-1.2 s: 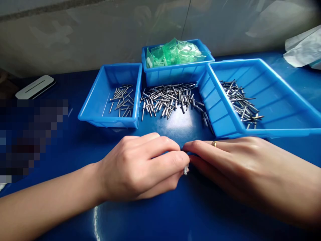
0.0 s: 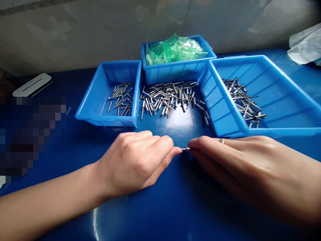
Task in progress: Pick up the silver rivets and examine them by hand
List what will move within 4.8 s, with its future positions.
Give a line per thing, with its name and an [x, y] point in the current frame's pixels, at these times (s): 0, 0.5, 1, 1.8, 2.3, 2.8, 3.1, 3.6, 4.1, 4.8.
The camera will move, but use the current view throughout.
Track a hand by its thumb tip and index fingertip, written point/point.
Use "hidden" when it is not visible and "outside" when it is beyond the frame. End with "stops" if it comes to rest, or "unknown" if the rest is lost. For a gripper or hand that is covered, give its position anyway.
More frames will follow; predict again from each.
silver rivet: [185, 149] [182, 174] [181, 152] [184, 154] [189, 155] [186, 169] [183, 154] [187, 154] [190, 147] [189, 152]
left hand: [176, 144]/[159, 158] [175, 150]/[183, 163] [177, 148]/[164, 158] [165, 148]/[161, 168] [184, 155]/[182, 157] [180, 155]/[175, 163] [183, 152]/[165, 160] [173, 148]/[177, 155] [169, 145]/[162, 161] [166, 146]/[156, 172]
right hand: [207, 147]/[205, 173] [204, 153]/[196, 176] [208, 148]/[200, 170] [203, 154]/[205, 174] [183, 175]/[179, 165] [199, 161]/[182, 163] [210, 155]/[200, 174] [206, 154]/[202, 177] [215, 156]/[216, 178] [207, 156]/[208, 174]

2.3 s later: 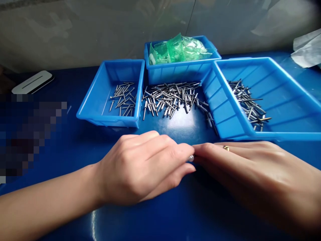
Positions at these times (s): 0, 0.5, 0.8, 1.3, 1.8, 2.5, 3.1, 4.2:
silver rivet: [191, 158] [189, 172] [185, 157] [190, 157] [193, 150] [191, 154] [192, 163] [194, 162]
left hand: [187, 158]/[185, 160] [183, 157]/[177, 166] [186, 155]/[167, 162] [177, 150]/[179, 157] [172, 147]/[164, 163] [168, 149]/[158, 175] [188, 158]/[183, 162] [180, 153]/[171, 177]
right hand: [184, 177]/[180, 167] [202, 164]/[184, 165] [212, 158]/[202, 177] [208, 157]/[204, 180] [218, 159]/[219, 181] [211, 159]/[211, 178] [212, 162]/[202, 182] [199, 170]/[202, 180]

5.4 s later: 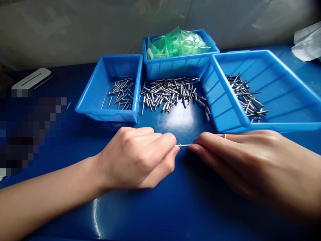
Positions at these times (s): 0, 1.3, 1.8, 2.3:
left hand: [172, 142]/[161, 155] [179, 144]/[171, 153] [170, 136]/[163, 150] [175, 135]/[170, 149]
right hand: [198, 150]/[206, 165] [184, 160]/[188, 152] [203, 143]/[202, 161] [218, 148]/[204, 167]

